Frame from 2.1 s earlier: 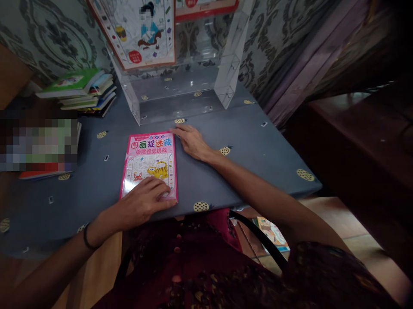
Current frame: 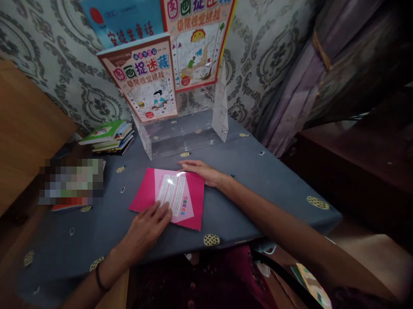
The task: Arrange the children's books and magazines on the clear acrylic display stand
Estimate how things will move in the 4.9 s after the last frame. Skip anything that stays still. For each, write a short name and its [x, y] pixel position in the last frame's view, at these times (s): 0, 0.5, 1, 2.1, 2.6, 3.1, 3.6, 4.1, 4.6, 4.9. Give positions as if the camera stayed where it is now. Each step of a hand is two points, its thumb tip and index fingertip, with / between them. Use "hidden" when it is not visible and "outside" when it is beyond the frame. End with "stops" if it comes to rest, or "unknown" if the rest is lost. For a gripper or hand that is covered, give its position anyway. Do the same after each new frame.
pink picture magazine with tiger cover: [170, 197] [174, 200] [174, 200] [169, 196] [169, 196] [171, 198] [168, 189] [159, 165] [141, 121] [127, 57]
left hand: [159, 221]/[172, 214] [149, 181]/[154, 178] [154, 180]/[156, 172] [194, 188]/[196, 174] [200, 189]/[204, 179] [187, 232]/[193, 200] [162, 207]/[166, 204] [128, 169]/[132, 181] [102, 122]/[109, 136] [79, 66]/[90, 86]
right hand: [181, 164]/[177, 164] [183, 177]/[176, 171] [185, 160]/[178, 165] [189, 155]/[179, 164] [196, 146]/[189, 155] [186, 157]/[182, 166] [180, 173]/[178, 182] [176, 177]/[172, 172] [161, 130]/[159, 127] [155, 72]/[151, 67]

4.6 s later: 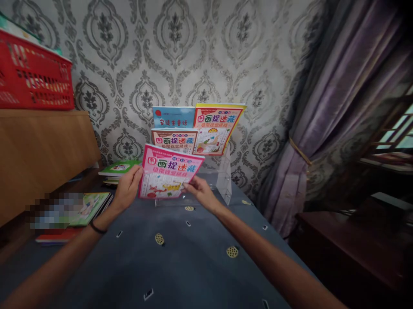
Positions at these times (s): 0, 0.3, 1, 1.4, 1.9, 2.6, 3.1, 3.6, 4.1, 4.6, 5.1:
pink picture magazine with tiger cover: [168, 174] [174, 137] [176, 141] [177, 143] [178, 143] [175, 140] [176, 145] [176, 150] stops
left hand: [143, 169]/[141, 179] [146, 136]/[145, 145] [151, 140]/[154, 144] [157, 147]/[153, 145] [157, 146]/[154, 143] [157, 144]/[154, 142] [159, 148]/[156, 146] [158, 152]/[157, 151] [158, 153]/[156, 150] [158, 152]/[158, 149] [158, 147]/[159, 147]
right hand: [182, 185]/[178, 180] [187, 147]/[185, 143] [188, 148]/[186, 144] [188, 147]/[187, 144] [190, 146]/[188, 142] [190, 143]/[185, 139] [190, 149]/[188, 148] [192, 155]/[192, 155] [191, 154]/[192, 153] [190, 152]/[190, 152] [189, 152]/[190, 154]

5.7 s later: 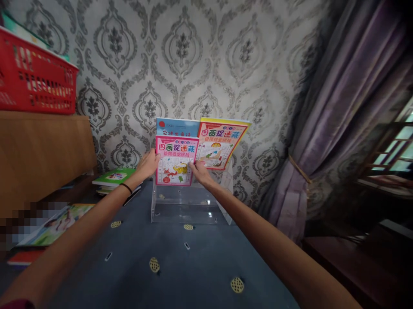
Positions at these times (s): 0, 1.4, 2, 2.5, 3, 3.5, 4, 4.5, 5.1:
left hand: [158, 154]/[157, 155] [161, 142]/[160, 140] [161, 140]/[160, 141] [160, 144]/[158, 140] [159, 148]/[156, 141] [157, 148]/[157, 152] stops
right hand: [189, 163]/[189, 166] [191, 159]/[189, 164] [190, 160]/[189, 167] [196, 155]/[194, 152] [193, 156]/[189, 150] unknown

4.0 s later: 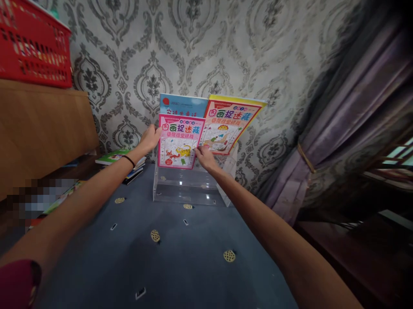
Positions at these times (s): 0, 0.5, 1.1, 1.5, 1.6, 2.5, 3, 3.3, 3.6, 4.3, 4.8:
left hand: [160, 127]/[160, 132] [160, 127]/[160, 132] [159, 129]/[159, 132] [159, 130]/[160, 132] [159, 130]/[160, 132] [160, 133]/[159, 134] [159, 135]/[157, 135] [153, 162]/[155, 158] [158, 217]/[164, 215] [148, 213]/[153, 213] [147, 208]/[150, 210]
right hand: [195, 149]/[193, 153] [194, 148]/[194, 151] [198, 144]/[195, 147] [198, 142]/[195, 144] [198, 142]/[196, 144] [198, 143]/[195, 146] [199, 145]/[197, 145] [195, 167]/[192, 176] [159, 214]/[166, 229] [155, 218]/[163, 233] [157, 218]/[165, 234]

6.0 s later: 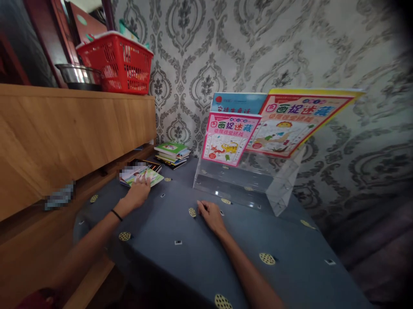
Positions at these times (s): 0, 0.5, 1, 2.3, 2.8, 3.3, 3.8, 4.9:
green book with guitar-playing boy on cover: [142, 177] [184, 225] [192, 216] [191, 215] [192, 215] [192, 217] [191, 216] [188, 218]
left hand: [144, 189]/[151, 179] [172, 258]/[194, 257] [174, 249]/[193, 262] [196, 222]/[203, 217] [197, 252]/[210, 252] [195, 241]/[198, 250] unknown
right hand: [197, 201]/[200, 214] [207, 196]/[202, 204] [189, 211]/[184, 207] [210, 208]/[201, 199] [204, 208]/[201, 200] [171, 217]/[171, 206] [189, 214]/[188, 204] [193, 217]/[191, 207]

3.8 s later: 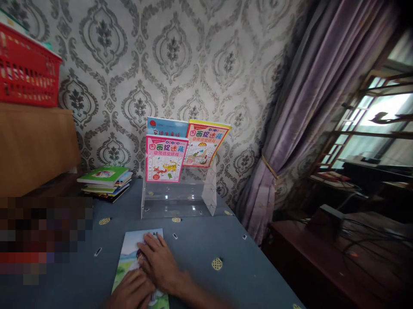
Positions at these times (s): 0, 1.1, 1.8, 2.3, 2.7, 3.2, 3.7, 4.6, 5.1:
green book with guitar-playing boy on cover: [141, 269] [142, 273] [141, 270] [136, 257] [150, 240] [153, 230] [148, 268] [146, 265] [145, 259]
right hand: [139, 260]/[136, 245] [145, 261]/[140, 247] [147, 250]/[152, 229] [148, 244]/[147, 236] [161, 231]/[162, 224] [166, 232]/[161, 225] [171, 243]/[160, 240] [146, 244]/[139, 236] [154, 254]/[155, 237]

